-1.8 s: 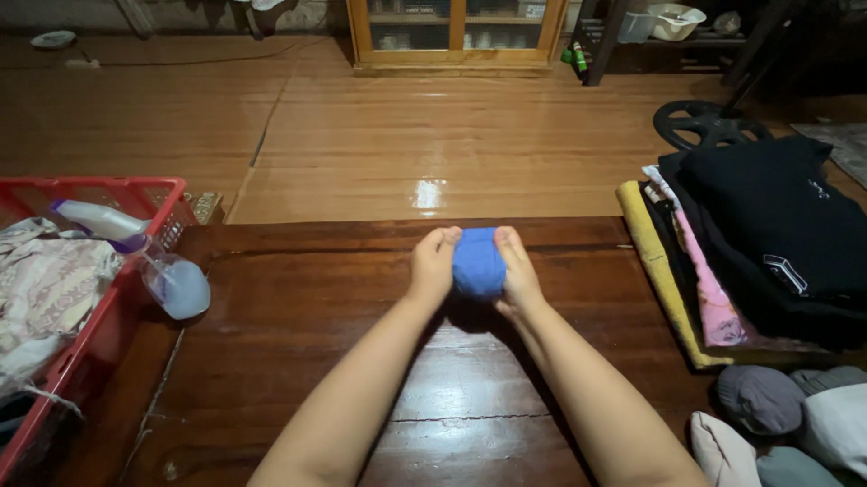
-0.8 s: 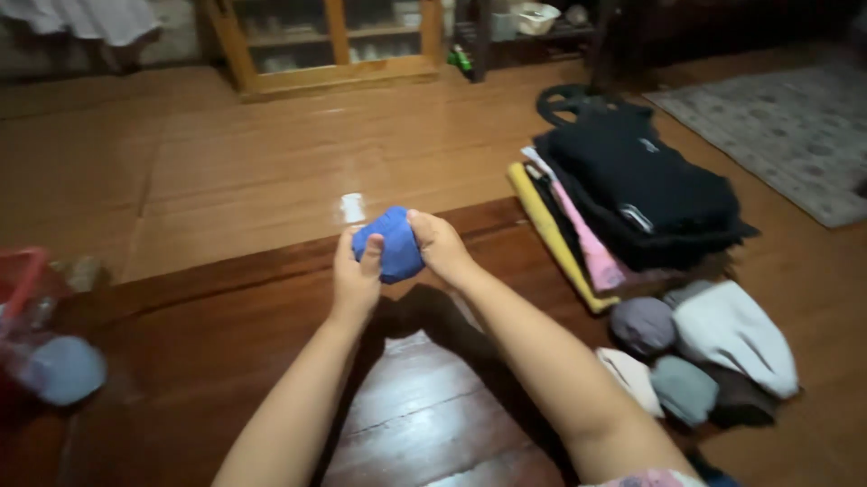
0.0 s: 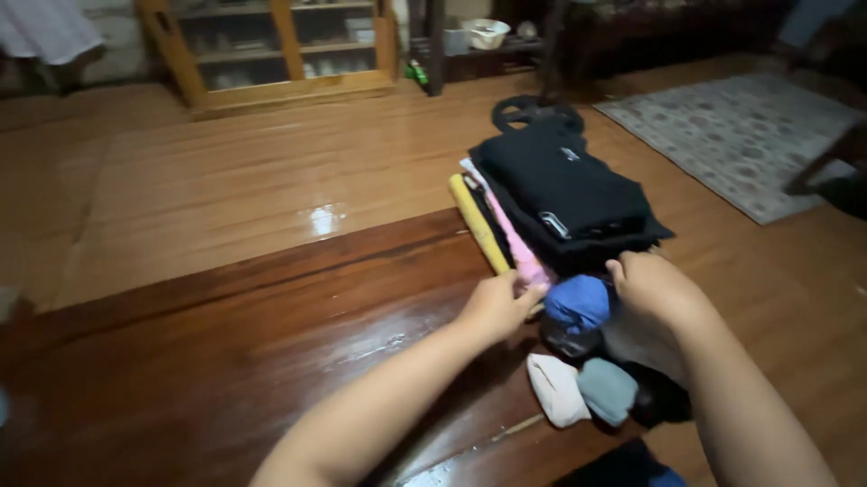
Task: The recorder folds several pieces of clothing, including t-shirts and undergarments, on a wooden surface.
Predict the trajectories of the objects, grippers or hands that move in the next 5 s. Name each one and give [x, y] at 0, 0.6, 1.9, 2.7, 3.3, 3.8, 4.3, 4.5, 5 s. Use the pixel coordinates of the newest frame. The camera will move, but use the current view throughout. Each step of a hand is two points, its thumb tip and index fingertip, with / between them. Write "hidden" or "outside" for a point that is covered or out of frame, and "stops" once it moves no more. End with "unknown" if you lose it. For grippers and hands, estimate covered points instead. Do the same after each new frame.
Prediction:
dark gray briefs: outside outside outside [371, 284] [323, 299] [328, 303] [354, 326] [353, 309] [347, 342]
left hand: [540, 291]/[522, 285] [278, 359]/[270, 337] outside [309, 252]/[309, 260] [216, 234]/[223, 263] [204, 239]/[225, 252] [356, 259]/[358, 260] [335, 268]/[340, 268] [375, 292]/[378, 286]
right hand: [604, 264]/[616, 273] [316, 348]/[309, 333] [194, 402]/[180, 376] [425, 237]/[404, 235] [427, 248]/[413, 243] [437, 237]/[426, 245] [376, 254]/[376, 256] [398, 239]/[399, 243] [406, 276]/[381, 247]

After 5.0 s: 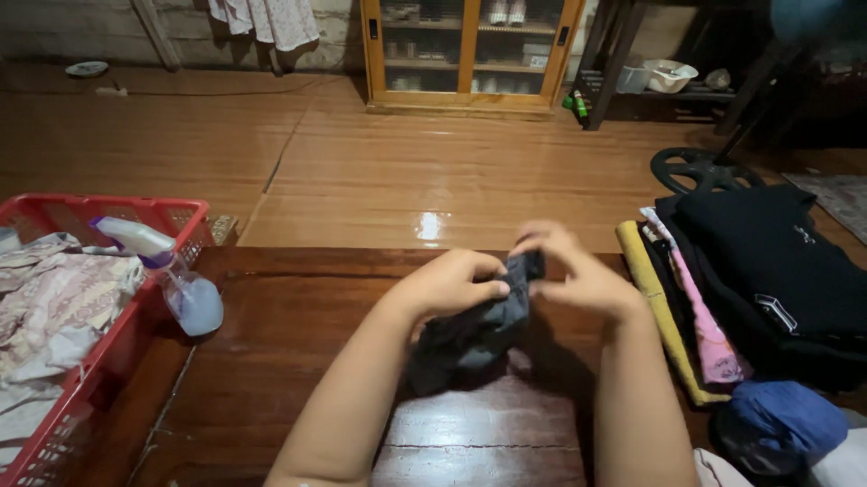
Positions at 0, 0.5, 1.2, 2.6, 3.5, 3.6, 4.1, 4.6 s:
dark gray briefs: [474, 331] [519, 296] [483, 289] [484, 315] [478, 325] [474, 335] [461, 311] [475, 278]
left hand: [504, 294]/[507, 289] [409, 245]/[415, 261] [407, 223]/[405, 209] [422, 281]/[424, 288] [466, 287]/[458, 286] [469, 284]/[468, 277] [434, 252]/[441, 239] [407, 232]/[396, 225]
right hand: [540, 287]/[523, 253] [668, 237]/[654, 254] [564, 238]/[571, 239] [512, 294]/[511, 281] [499, 295]/[497, 272] [495, 309]/[496, 283] [502, 294]/[490, 265] [557, 265]/[534, 249]

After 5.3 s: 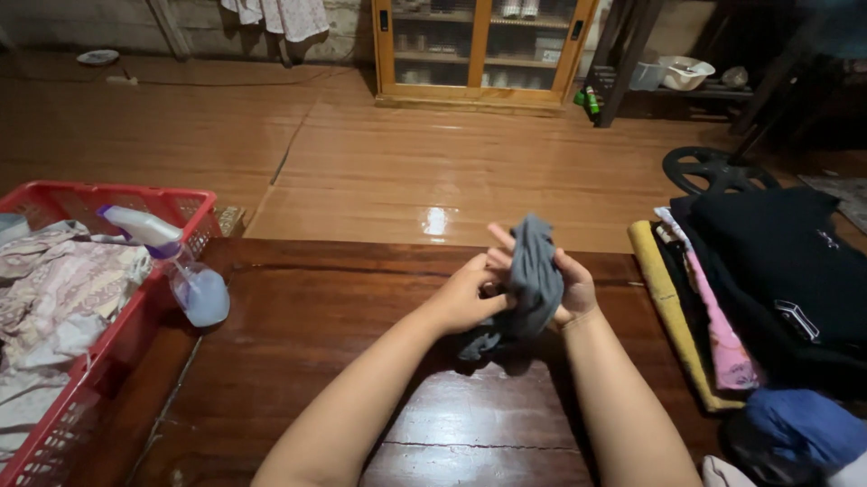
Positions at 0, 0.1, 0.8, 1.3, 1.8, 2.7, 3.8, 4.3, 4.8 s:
dark gray briefs: [526, 288] [525, 285] [471, 260] [461, 285] [420, 280] [480, 215] [454, 307] stops
spray bottle with white and purple head: [190, 276] [190, 276] [190, 276] [190, 276] [190, 276] [190, 276] [190, 276] [197, 269] [309, 335]
left hand: [512, 302]/[515, 275] [511, 300]/[512, 283] [360, 193]/[379, 193] [488, 266]/[472, 230] [316, 194]/[316, 176] [362, 184]/[368, 183] [357, 297]/[351, 266] [209, 228]/[135, 219] [400, 326]/[388, 328]
right hand: [562, 242]/[507, 224] [551, 247]/[527, 213] [588, 274]/[550, 252] [556, 250]/[505, 205] [499, 288]/[511, 232] [586, 187]/[593, 191] [539, 318]/[536, 315] [500, 287]/[501, 275] [560, 258]/[562, 250]

